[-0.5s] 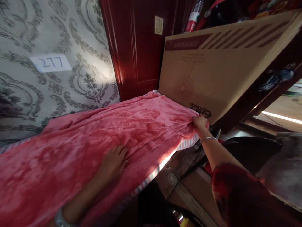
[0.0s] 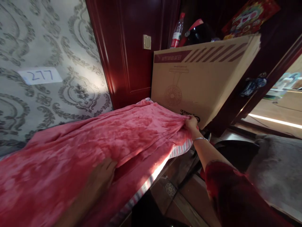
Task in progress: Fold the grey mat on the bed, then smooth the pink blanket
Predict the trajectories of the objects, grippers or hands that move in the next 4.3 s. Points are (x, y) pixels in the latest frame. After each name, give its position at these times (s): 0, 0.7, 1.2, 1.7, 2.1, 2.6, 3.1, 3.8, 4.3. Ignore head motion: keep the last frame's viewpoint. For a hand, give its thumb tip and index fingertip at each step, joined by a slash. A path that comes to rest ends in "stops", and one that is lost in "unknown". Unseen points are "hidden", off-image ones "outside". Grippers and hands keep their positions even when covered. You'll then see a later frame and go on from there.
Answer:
pink plush blanket: (97, 146) (97, 146) (98, 147) (94, 167) (101, 169) (96, 170) (79, 182) (68, 186) (69, 183)
left hand: (109, 170)/(117, 166) (106, 177)/(116, 172) (107, 182)/(119, 179) (90, 209)/(97, 188) outside/(45, 226) outside outside unknown
right hand: (185, 119)/(186, 116) (190, 116)/(190, 108) (190, 123)/(190, 118) unknown

